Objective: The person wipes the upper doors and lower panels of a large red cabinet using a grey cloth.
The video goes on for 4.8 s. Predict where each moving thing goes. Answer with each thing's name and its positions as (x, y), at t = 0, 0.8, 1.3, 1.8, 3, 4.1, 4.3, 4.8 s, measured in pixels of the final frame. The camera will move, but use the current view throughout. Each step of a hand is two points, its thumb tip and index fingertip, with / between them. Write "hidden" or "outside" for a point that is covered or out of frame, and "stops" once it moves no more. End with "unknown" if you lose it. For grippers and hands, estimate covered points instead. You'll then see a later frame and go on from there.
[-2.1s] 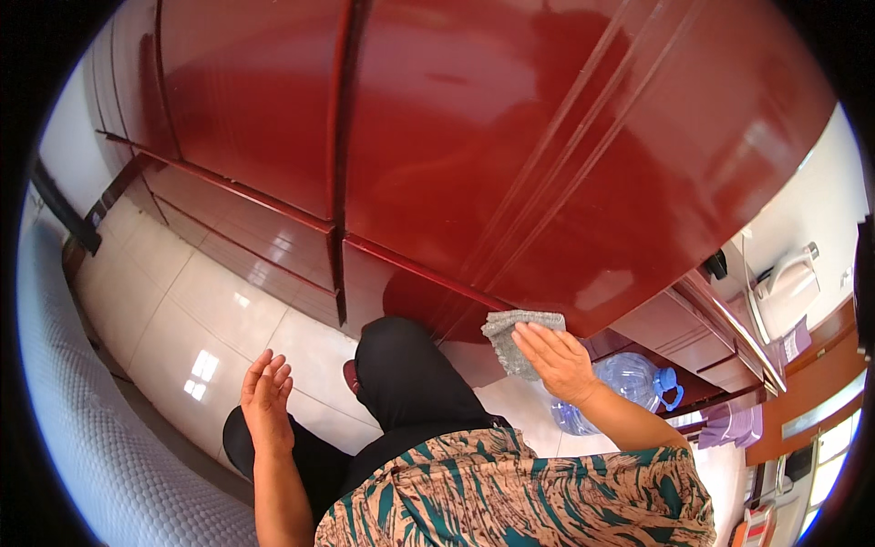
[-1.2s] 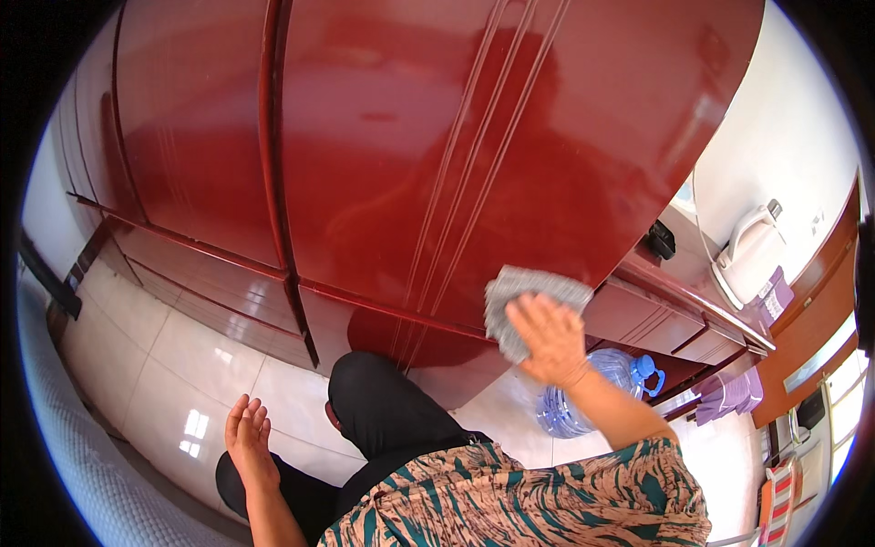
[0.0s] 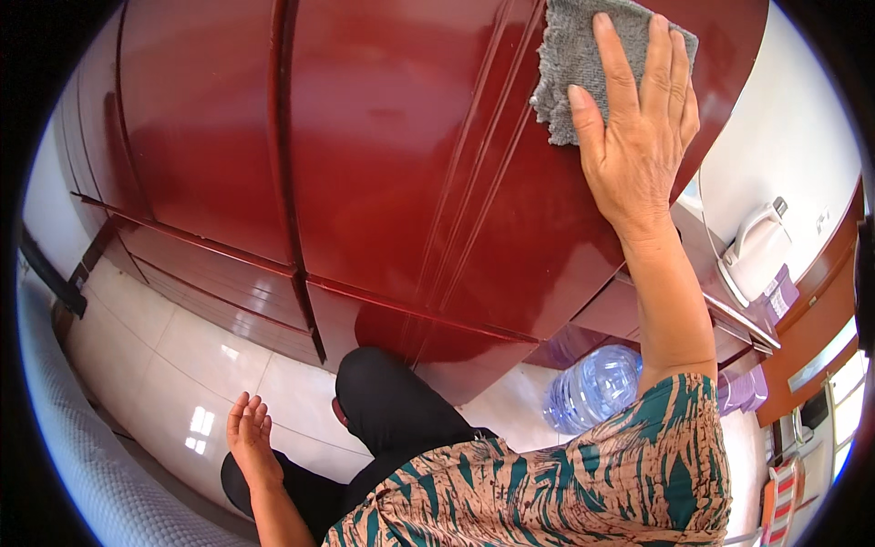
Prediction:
grey cloth: (606, 66) (485, 156) (379, 275) (344, 109) (471, 274) (222, 404) (235, 405) (238, 404)
left hand: (244, 409)/(244, 395) (238, 411)/(237, 395) (239, 414)/(239, 398) (244, 413)/(245, 399) (250, 407)/(252, 393) (215, 402)/(218, 396) (221, 398)/(230, 395) (224, 399)/(233, 396)
right hand: (567, 97)/(585, 31) (457, 198)/(474, 128) (402, 298)/(370, 272) (342, 128)/(324, 49) (485, 297)/(463, 267) outside (283, 523)/(272, 505) (275, 529)/(259, 506)

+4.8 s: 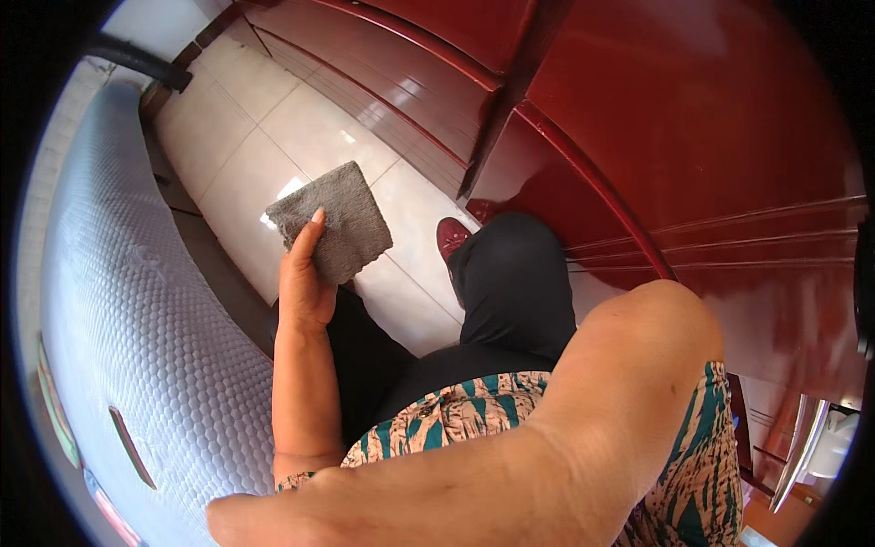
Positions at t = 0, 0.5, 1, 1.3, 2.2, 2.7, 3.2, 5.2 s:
grey cloth: (332, 223) (333, 223) (333, 224) (337, 225) (410, 87) (351, 65) (484, 43) hidden
left hand: (315, 214)/(330, 209) (320, 212)/(334, 207) (318, 211)/(332, 208) (317, 217)/(336, 206) (436, 94)/(408, 90) (372, 58)/(374, 57) (528, 94)/(503, 11) unknown
right hand: outside outside outside (422, 382)/(401, 380) (382, 311)/(364, 303) (396, 336)/(398, 325) (376, 324)/(366, 320) (401, 332)/(398, 327)

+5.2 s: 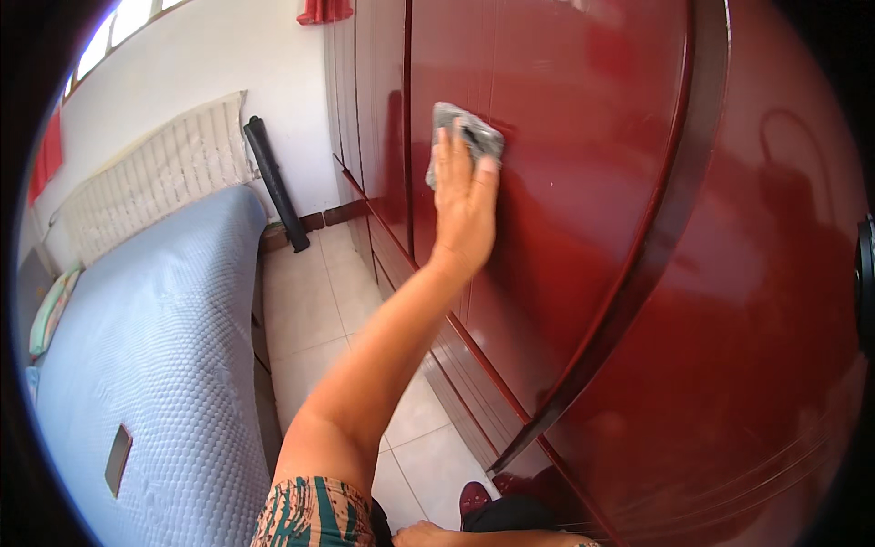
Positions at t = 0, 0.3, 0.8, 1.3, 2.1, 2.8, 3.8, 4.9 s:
grey cloth: (465, 142) (437, 222) (473, 249) (443, 242) (423, 258) (430, 300) (500, 416) (495, 408)
left hand: (487, 162)/(453, 129) (452, 235)/(428, 220) (506, 292)/(478, 238) (471, 267)/(440, 233) (437, 281)/(423, 256) (442, 310)/(424, 298) (508, 442)/(502, 408) (513, 430)/(491, 396)
right hand: outside/(401, 546) (393, 546)/(396, 545) (403, 546)/(404, 539) (407, 545)/(409, 533) outside/(407, 534) (410, 546)/(404, 528) outside outside

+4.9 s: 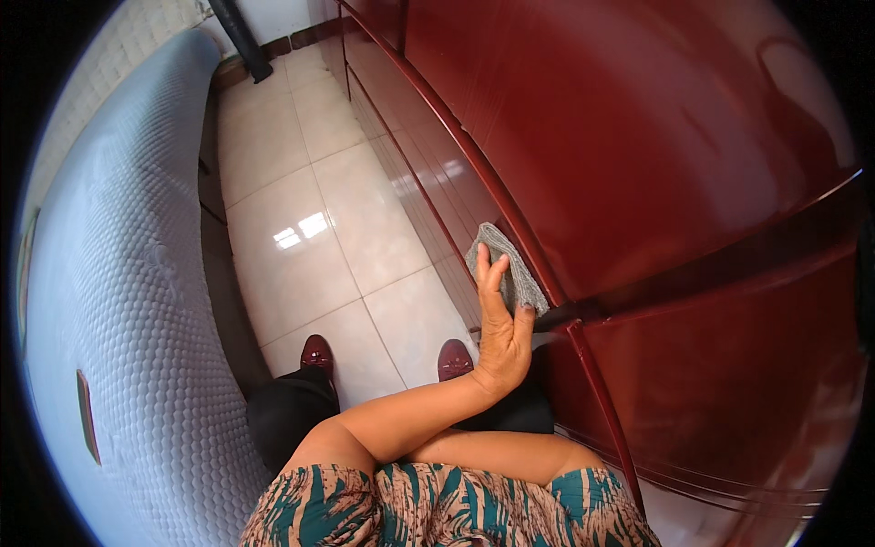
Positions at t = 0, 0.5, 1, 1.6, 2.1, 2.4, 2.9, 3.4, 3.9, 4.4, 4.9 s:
grey cloth: (507, 271) (431, 134) (495, 276) (420, 175) (474, 307) (439, 260) (435, 265) (431, 246) (446, 290) (471, 229) (419, 155)
left hand: (527, 305)/(504, 254) (440, 150)/(418, 121) (518, 315)/(493, 262) (429, 183)/(417, 173) (493, 312)/(471, 304) (442, 249)/(447, 257) (435, 253)/(447, 259) (418, 221)/(439, 229) (433, 266)/(453, 269) (494, 259)/(468, 216) (415, 152)/(429, 152)
right hand: (377, 450)/(367, 433) (377, 435)/(379, 431) (377, 451)/(364, 432) (384, 443)/(383, 429) (379, 453)/(369, 433) (384, 447)/(382, 433) (389, 442)/(391, 435) (388, 437)/(381, 422) (388, 436)/(394, 431) (389, 439)/(384, 424) (385, 436)/(378, 425)

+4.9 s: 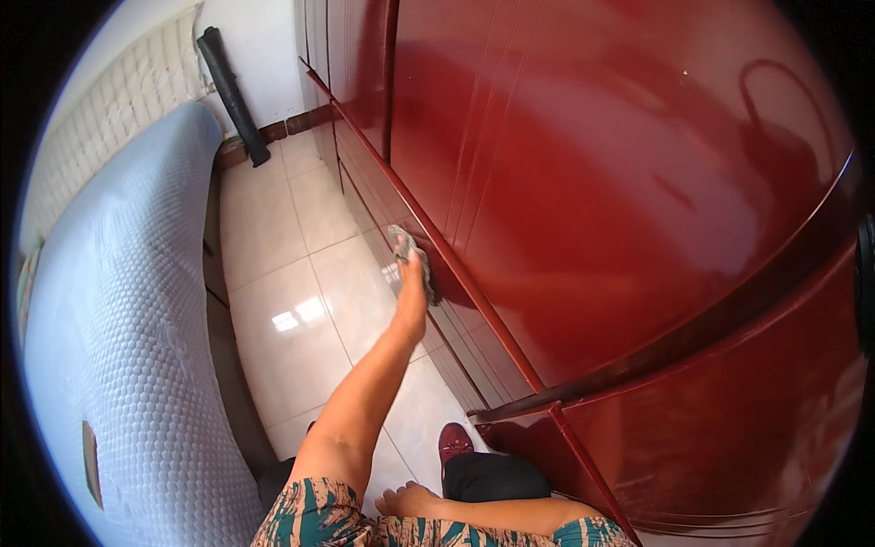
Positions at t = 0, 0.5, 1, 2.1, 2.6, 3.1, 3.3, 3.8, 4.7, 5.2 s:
grey cloth: (410, 256) (414, 269) (524, 387) (571, 286) (448, 436) (448, 493) (451, 488) (473, 467) outside (539, 401)
left hand: (406, 255)/(419, 251) (426, 272)/(417, 263) (553, 449)/(545, 392) (594, 345)/(612, 287) (397, 412)/(443, 407) (411, 459)/(446, 462) (417, 462)/(444, 459) (396, 445)/(405, 430) (387, 458)/(400, 442) (406, 455)/(417, 443)
right hand: (391, 512)/(384, 502) (389, 512)/(387, 503) (390, 523)/(374, 507) (388, 479)/(385, 462) (449, 506)/(423, 472) (473, 483)/(445, 470) (476, 478)/(451, 469) (482, 486)/(474, 461) outside/(617, 546) (537, 433)/(523, 401)

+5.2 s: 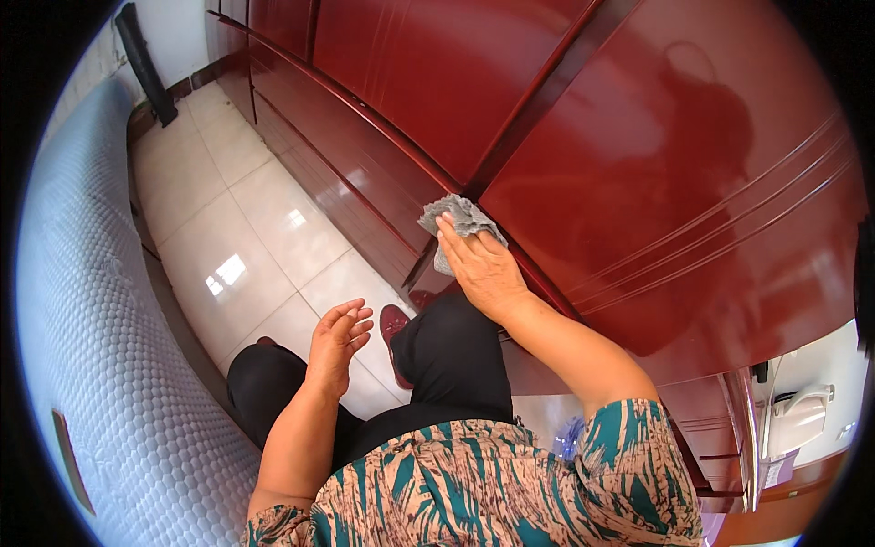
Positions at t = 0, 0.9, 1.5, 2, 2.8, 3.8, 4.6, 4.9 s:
grey cloth: (461, 228) (474, 336) (421, 311) (491, 367) (527, 220) hidden (669, 38) hidden
left hand: (352, 310)/(359, 302) (328, 296)/(339, 286) (310, 286)/(321, 279) (322, 284)/(332, 277) (332, 282)/(340, 273) (304, 276)/(311, 266) (309, 272)/(316, 264) (309, 269)/(316, 261)
right hand: (466, 261)/(447, 230) (471, 359)/(463, 347) (424, 340)/(425, 334) (497, 394)/(498, 388) (530, 262)/(514, 223) (758, 100)/(783, 57) (620, 101)/(627, 42) unknown

